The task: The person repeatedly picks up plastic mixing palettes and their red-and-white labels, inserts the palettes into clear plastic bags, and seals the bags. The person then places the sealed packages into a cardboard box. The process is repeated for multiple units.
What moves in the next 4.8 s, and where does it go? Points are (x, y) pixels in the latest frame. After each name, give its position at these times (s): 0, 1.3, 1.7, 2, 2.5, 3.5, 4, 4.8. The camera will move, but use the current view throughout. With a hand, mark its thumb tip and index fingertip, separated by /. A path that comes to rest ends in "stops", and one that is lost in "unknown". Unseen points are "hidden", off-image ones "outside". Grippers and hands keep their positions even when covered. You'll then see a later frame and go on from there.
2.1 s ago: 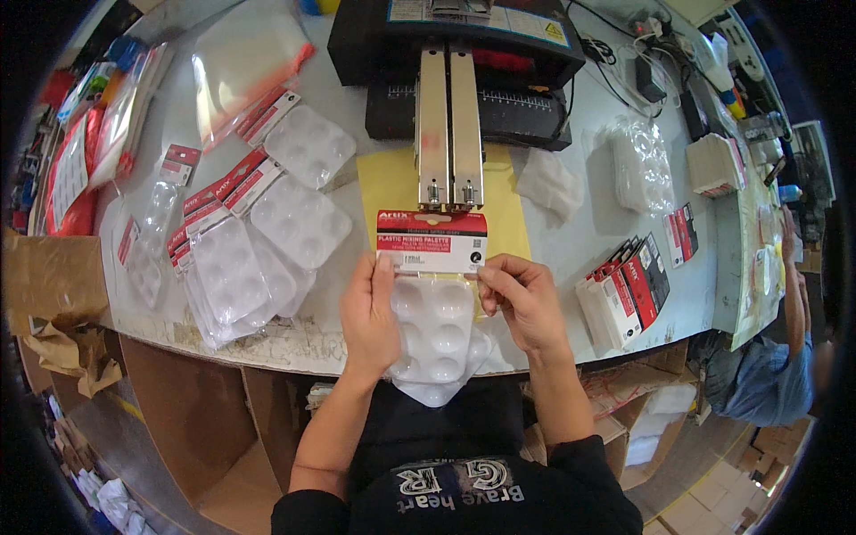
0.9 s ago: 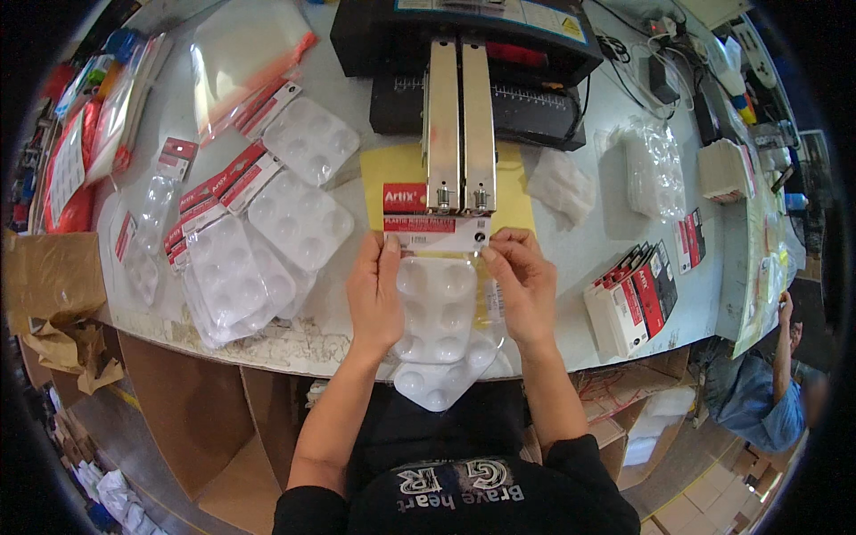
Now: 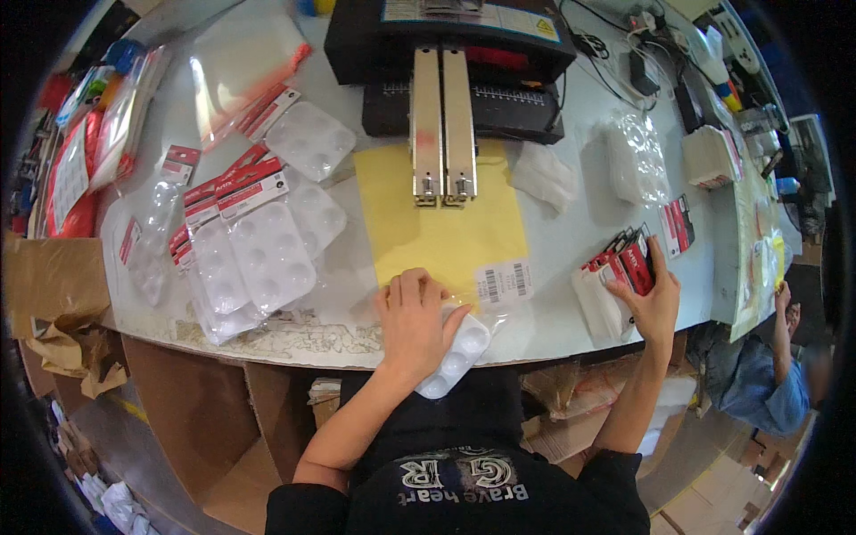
white palette in clear bag: (452, 353) (461, 361) (429, 344) (425, 349) (434, 304) (245, 282) stops
red-and-white header card: (634, 269) (481, 302) (433, 268) (433, 272) (427, 218) (252, 203) stops
stack of bagged white palettes: (637, 158) (637, 158) (637, 158) (637, 158) (637, 158) (637, 158) (632, 150) (434, 348)
left hand: (445, 309)/(431, 298) (432, 315)/(435, 320) (380, 289)/(392, 291) (378, 294)/(390, 298) (383, 235)/(395, 249) (449, 293)/(445, 268) (646, 173)/(595, 139) (432, 351)/(372, 302)
right hand: (609, 286)/(651, 243) (491, 269)/(519, 278) (489, 302)/(480, 300) (488, 307)/(482, 310) (481, 236)/(478, 248) (590, 296)/(649, 245) (581, 293)/(643, 243) (623, 269)/(650, 241)

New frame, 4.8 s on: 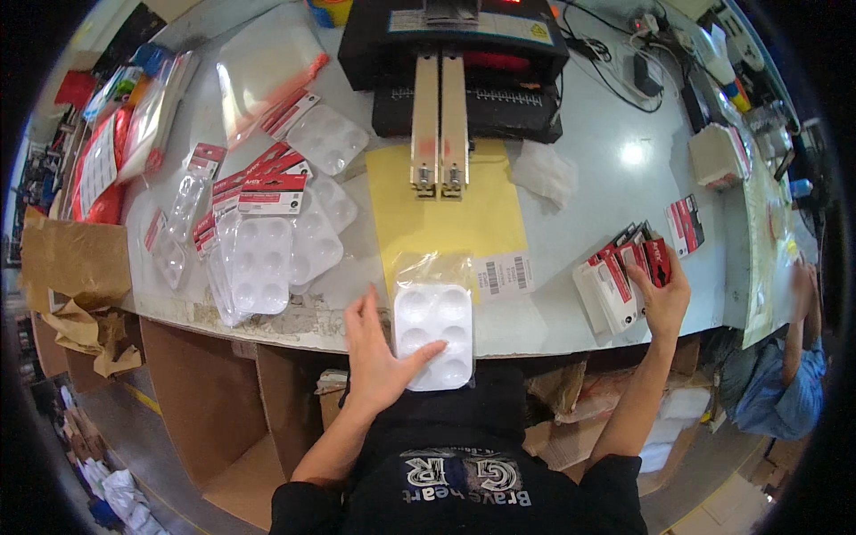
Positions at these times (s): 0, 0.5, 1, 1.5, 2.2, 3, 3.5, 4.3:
white palette in clear bag: (433, 332) (435, 342) (429, 336) (417, 342) (419, 351) (432, 273) (349, 241) (349, 241)
red-and-white header card: (647, 262) (438, 259) (431, 257) (421, 258) (421, 259) (426, 181) (324, 173) (324, 173)
white palette in clear bag: hidden hidden hidden hidden hidden (425, 350) (424, 332) (446, 345)
red-and-white header card: hidden hidden hidden hidden hidden hidden (642, 271) (475, 276)
left hand: (432, 339)/(378, 290) (418, 307)/(415, 300) (421, 304)/(430, 300) (373, 288)/(387, 289) (374, 289)/(389, 294) (386, 213)/(391, 221) (390, 290)/(375, 285) (435, 306)/(438, 307)
right hand: (625, 265)/(653, 238) (459, 308)/(475, 244) (447, 297)/(464, 265) (474, 295)/(479, 301) (481, 304)/(478, 307) (492, 217)/(489, 220) (615, 288)/(658, 253) (465, 300)/(481, 276)

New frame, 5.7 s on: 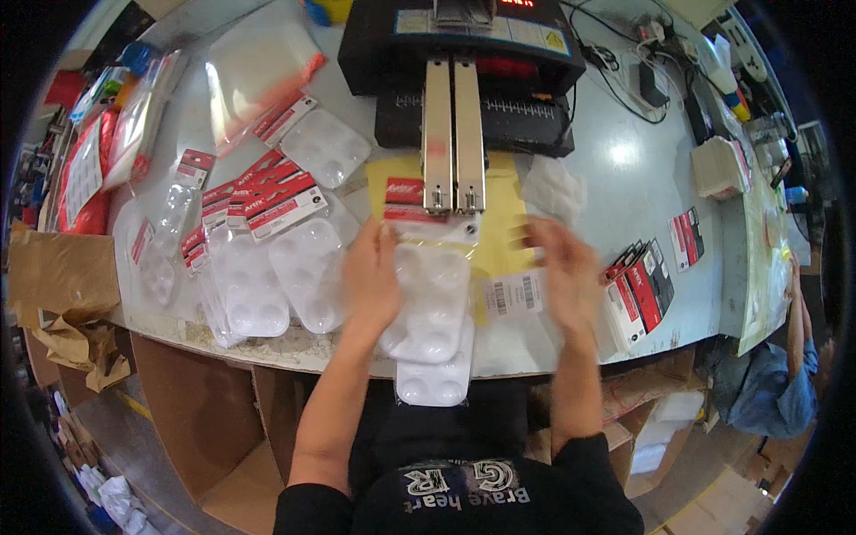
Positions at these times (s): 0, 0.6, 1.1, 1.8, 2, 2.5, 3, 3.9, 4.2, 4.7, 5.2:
white palette in clear bag: (427, 302) (326, 256) stops
red-and-white header card: (432, 211) (263, 203) (263, 203) (263, 203) (263, 203) (263, 203) (263, 203) (263, 203) hidden hidden hidden
white palette in clear bag: (433, 374) (441, 358) (442, 358) (452, 370) (450, 370) (452, 380) (437, 367) (442, 295) (273, 298) (268, 290) (268, 290)
red-and-white header card: hidden (643, 281) (642, 287) (640, 292) (644, 309) (479, 314) (450, 277) (439, 201) (265, 215) (274, 208) (274, 208)
white palette in clear bag: hidden hidden hidden hidden hidden hidden hidden (437, 377) (437, 377) (450, 356) (445, 362)
left hand: (372, 229)/(371, 232) (420, 310)/(400, 309) (411, 308)/(414, 300) (428, 319)/(442, 309) (435, 319)/(451, 310) (443, 334)/(445, 328) (395, 302)/(411, 302) (400, 230)/(401, 243) (243, 244)/(231, 241) (433, 310)/(415, 300) (442, 311)/(435, 306)
right hand: (545, 232)/(553, 218) (624, 295)/(663, 256) (618, 311)/(662, 257) (607, 316)/(659, 270) (614, 318)/(648, 287) (481, 324)/(494, 302) (501, 318)/(498, 324) (507, 234)/(498, 242) (661, 282)/(666, 261) (606, 309)/(660, 261) (604, 311)/(659, 258)

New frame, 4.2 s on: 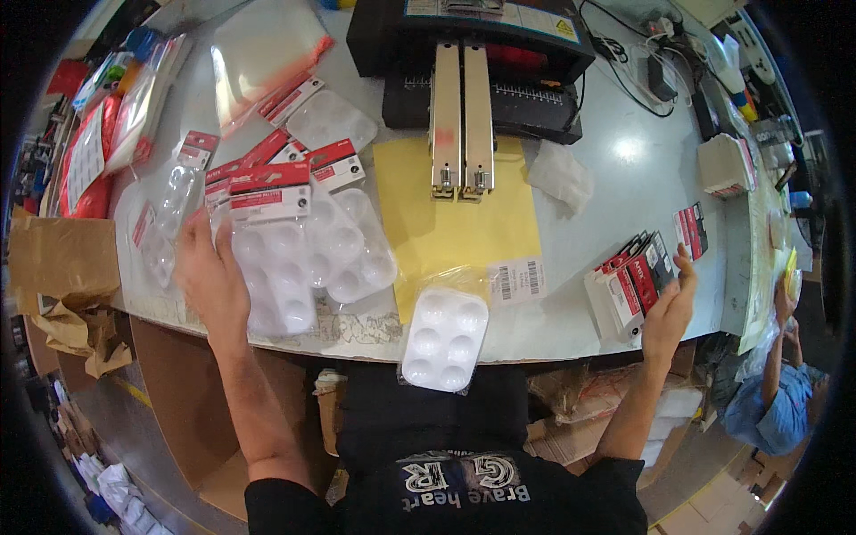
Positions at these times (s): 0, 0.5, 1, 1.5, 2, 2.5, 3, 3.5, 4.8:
stack of bagged white palettes: (443, 344) (443, 344) (443, 344) (443, 344) (443, 344) hidden hidden hidden (462, 341)
white palette in clear bag: (444, 340) (453, 339) (449, 345) (448, 344) (456, 355) (469, 364) (440, 352) (438, 359) (244, 257)
red-and-white header card: hidden (641, 277) (638, 282) (685, 282) (704, 281) (505, 301) (459, 270) (454, 273) (239, 179)
left hand: (245, 223)/(234, 220) (437, 293)/(420, 282) (447, 293)/(440, 288) (428, 300)/(443, 293) (449, 310)/(464, 306) (458, 321)/(462, 316) (405, 291)/(418, 296) (397, 285)/(407, 293) (458, 290)/(444, 283)
right hand: (666, 274)/(671, 253) (610, 298)/(665, 253) (609, 300)/(664, 249) (655, 284)/(679, 272) (656, 288)/(676, 268) (482, 312)/(518, 292) (513, 269)/(518, 278) (503, 310)/(498, 320) (617, 302)/(662, 265)

